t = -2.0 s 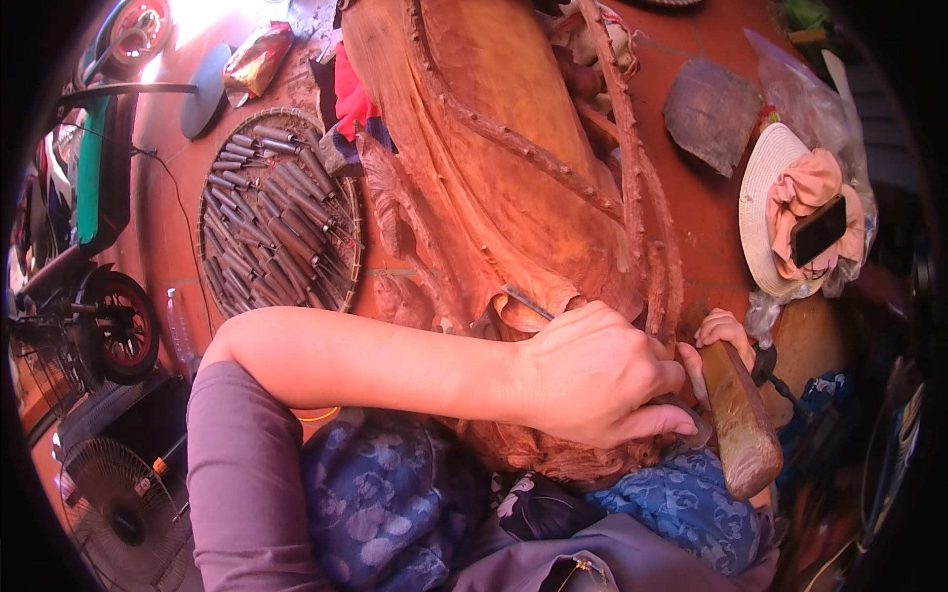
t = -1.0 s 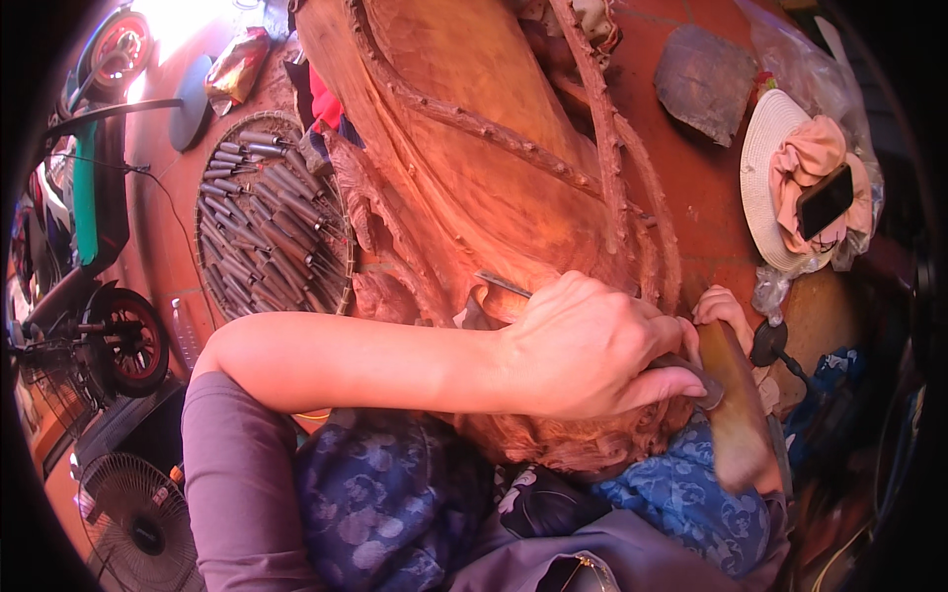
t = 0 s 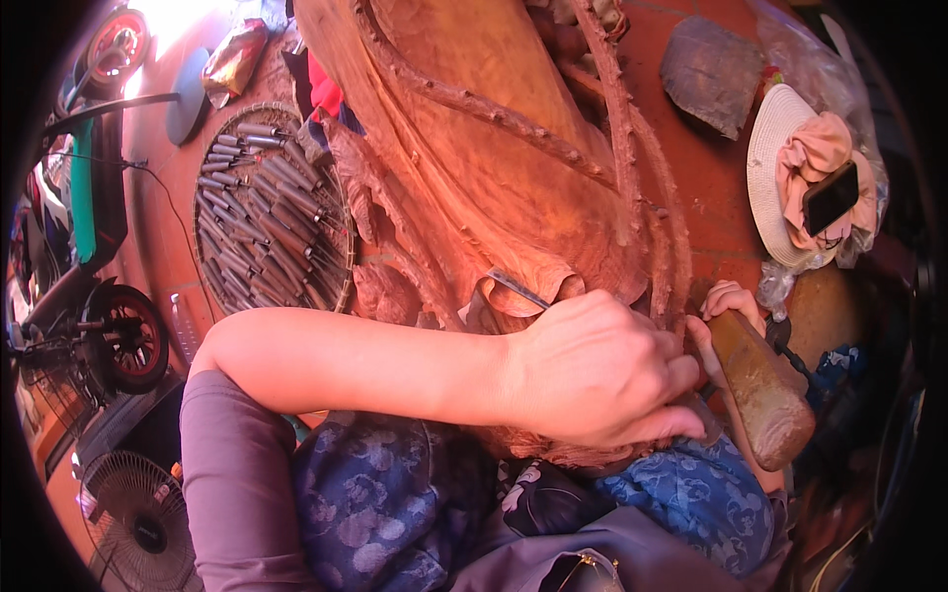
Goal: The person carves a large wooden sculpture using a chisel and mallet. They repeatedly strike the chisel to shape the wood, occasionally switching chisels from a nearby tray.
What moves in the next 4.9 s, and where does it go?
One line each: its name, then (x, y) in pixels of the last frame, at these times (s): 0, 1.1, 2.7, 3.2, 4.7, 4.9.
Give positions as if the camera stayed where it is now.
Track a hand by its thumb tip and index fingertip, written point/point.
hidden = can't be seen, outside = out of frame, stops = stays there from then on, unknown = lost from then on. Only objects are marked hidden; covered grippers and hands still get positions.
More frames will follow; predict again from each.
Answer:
wooden mallet: (755, 385) (743, 402) (760, 400) (730, 376) (714, 362) (751, 388)
chisel with dark wooden handle: (539, 302) (522, 277) (530, 298) (523, 283) (504, 254) (534, 302)
left hand: (679, 436)/(652, 383) (676, 394)/(640, 349) (696, 438)/(674, 378) (667, 425)/(650, 370) (636, 408)/(613, 354) (657, 450)/(654, 392)
right hand: (683, 319)/(713, 312) (695, 306)/(719, 314) (704, 315)/(732, 317) (701, 306)/(730, 312) (700, 289)/(729, 298) (704, 299)/(735, 305)

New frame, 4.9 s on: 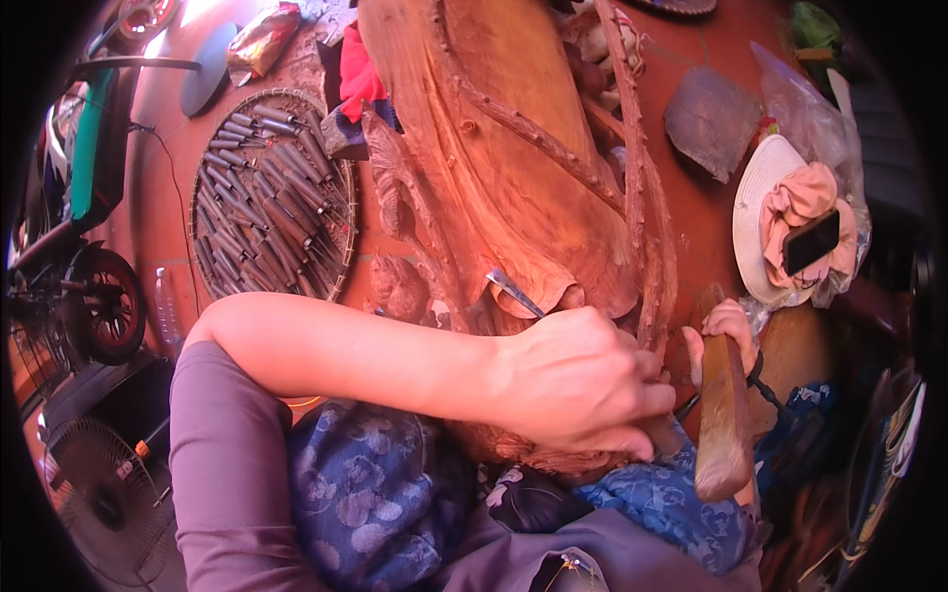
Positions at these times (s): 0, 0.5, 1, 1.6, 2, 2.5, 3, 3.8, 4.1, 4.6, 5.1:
wooden mallet: (723, 407) (728, 415) (711, 399) (707, 408) (713, 409) (729, 415) (718, 398) (739, 407) (747, 398) (728, 410) (730, 411)
chisel with dark wooden handle: (533, 309) (536, 291) (526, 285) (522, 278) (537, 284) (537, 294) (527, 282) (563, 274) (536, 297) (531, 289) (526, 282)
left hand: (638, 452)/(637, 398) (676, 408)/(669, 364) (663, 395)/(654, 355) (652, 393)/(641, 350) (648, 429)/(642, 387) (675, 406)/(657, 365) (666, 395)/(648, 358) (675, 443)/(680, 390) (674, 417)/(665, 372) (676, 405)/(667, 362) (660, 401)/(652, 361)
right hand: (683, 324)/(712, 330) (676, 334)/(710, 335) (670, 328)/(699, 333) (673, 324)/(698, 329) (675, 328)/(702, 333) (668, 340)/(700, 340) (671, 333)/(697, 337) (672, 339)/(702, 335) (674, 337)/(703, 333) (670, 340)/(700, 336) (680, 333)/(707, 338)

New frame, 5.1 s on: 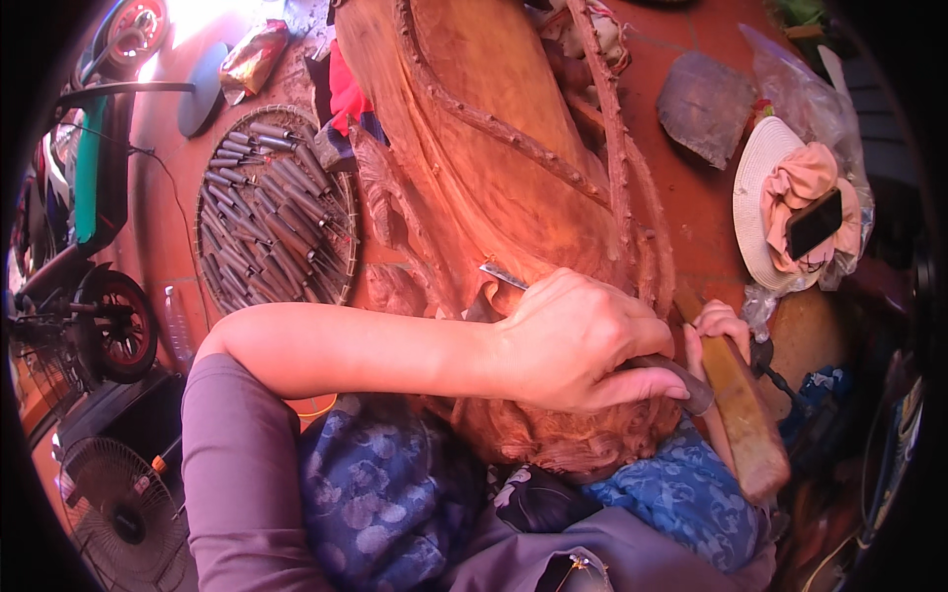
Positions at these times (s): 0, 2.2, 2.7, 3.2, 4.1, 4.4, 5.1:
wooden mallet: (738, 403) (747, 344) (746, 350) (746, 444) (735, 441) (737, 453) (706, 412)
chisel with dark wooden handle: (518, 284) (470, 380) (473, 380) (444, 352) hidden hidden hidden
left hand: (660, 397)/(650, 357) (581, 511)/(595, 470) (548, 517)/(556, 479) (545, 490)/(558, 447) (274, 283)/(262, 284) (249, 276)/(244, 276) (250, 325)/(256, 332)
right hand: (683, 325)/(710, 329) (679, 327)/(704, 309) (677, 326)/(693, 310) (687, 366)/(713, 363) (700, 433)/(722, 428) (712, 424)/(734, 416) (695, 418)/(716, 404)

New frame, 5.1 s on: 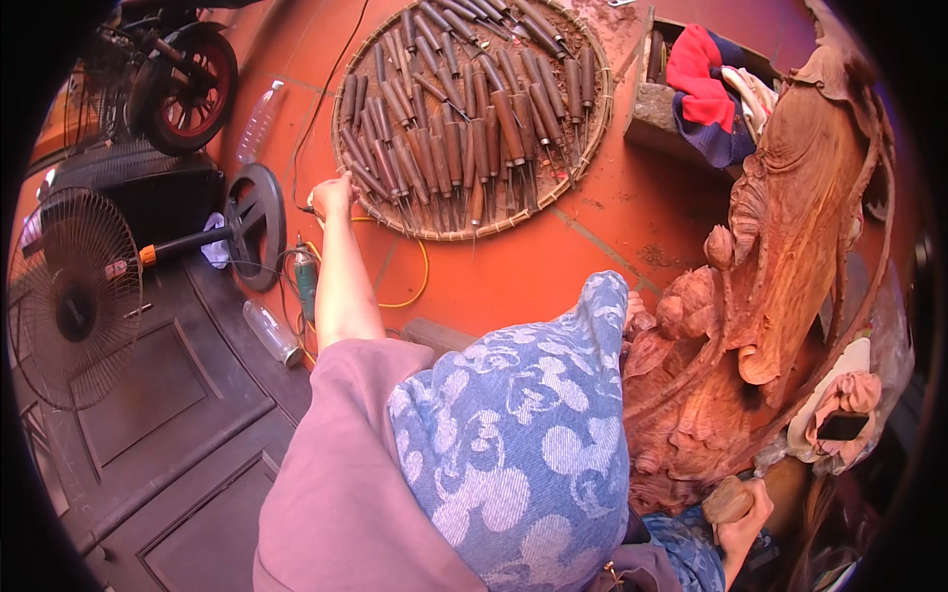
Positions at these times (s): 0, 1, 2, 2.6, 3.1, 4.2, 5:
wooden mallet: (730, 500) (712, 520) (700, 504) (693, 502) (685, 500) (683, 500) (708, 491)
thin chisel with wooden handle: hidden hidden hidden hidden hidden (449, 138) (467, 120)
left hand: (348, 172)/(350, 182) (369, 168)/(358, 161) (426, 138)/(423, 127) (471, 146)/(463, 154) (461, 144)/(455, 155) (455, 110)/(445, 130) (509, 124)/(480, 130)
right hand: (721, 501)/(740, 498) (708, 512)/(725, 508) (699, 509)/(718, 501) (693, 511)/(711, 500) (690, 514)/(709, 501) (690, 513)/(708, 497) (697, 507)/(717, 495)

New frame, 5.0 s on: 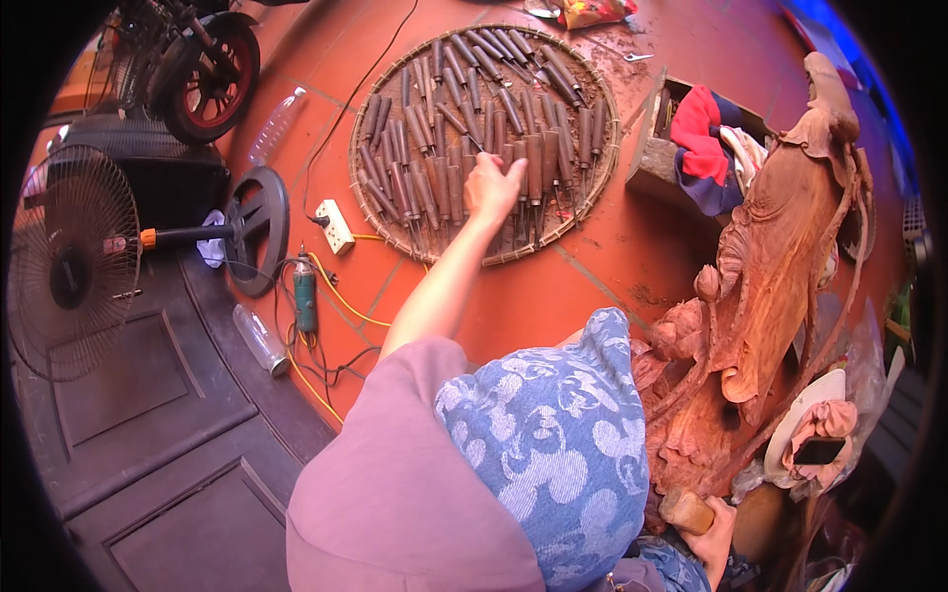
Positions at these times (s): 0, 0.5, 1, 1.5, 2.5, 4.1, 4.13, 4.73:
wooden mallet: (689, 512) (687, 511) (651, 515) (650, 519) (703, 580) (711, 566) (712, 571) (714, 574)
gouge chisel with shiny blade: hidden hidden (364, 188) (340, 96) (716, 421) (726, 403) (726, 403) (729, 396)
left hand: (521, 162)/(493, 165) (371, 179)/(371, 178) (360, 173)/(356, 179) (370, 82)/(375, 97) (702, 561)/(709, 508) (729, 540)/(727, 494) (730, 540)/(727, 493) (727, 531)/(719, 485)
right hand: (678, 527)/(697, 516) (674, 527)/(694, 515) (663, 533)/(682, 518) (671, 529)/(689, 518) (702, 520)/(731, 522) (725, 510)/(742, 524) stops

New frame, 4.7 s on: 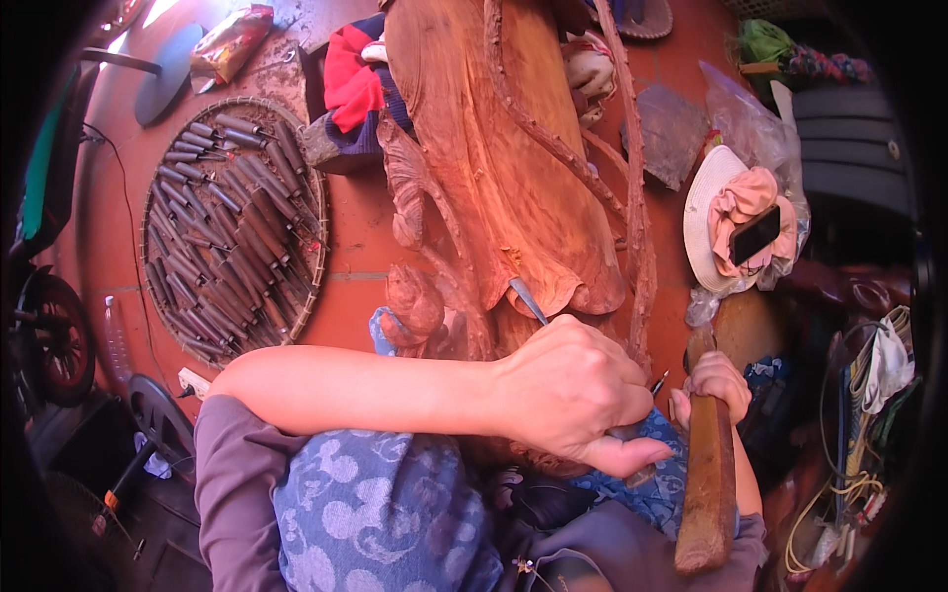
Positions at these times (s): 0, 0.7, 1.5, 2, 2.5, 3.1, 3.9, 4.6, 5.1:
wooden mallet: (708, 459) (700, 455) (688, 435) (685, 430) (685, 425) (661, 387) (688, 430) (704, 444) (696, 424)
gouge chisel with shiny blade: (538, 315) (533, 307) (529, 301) (521, 296) (513, 291) (500, 270) (542, 326) (547, 310) (540, 307)
left hand: (647, 462)/(602, 413) (641, 445)/(591, 401) (624, 429)/(580, 393) (613, 423)/(570, 390) (598, 414)/(559, 381) (588, 398)/(553, 367) (664, 439)/(638, 406) (692, 405)/(650, 388) (671, 404)/(635, 383)
right hand: (668, 383)/(699, 386) (665, 380)/(696, 381) (665, 368)/(698, 370) (661, 368)/(698, 367) (660, 362)/(700, 364) (664, 358)/(703, 357) (647, 393)/(691, 356) (658, 385)/(693, 367) (647, 356)/(678, 353)

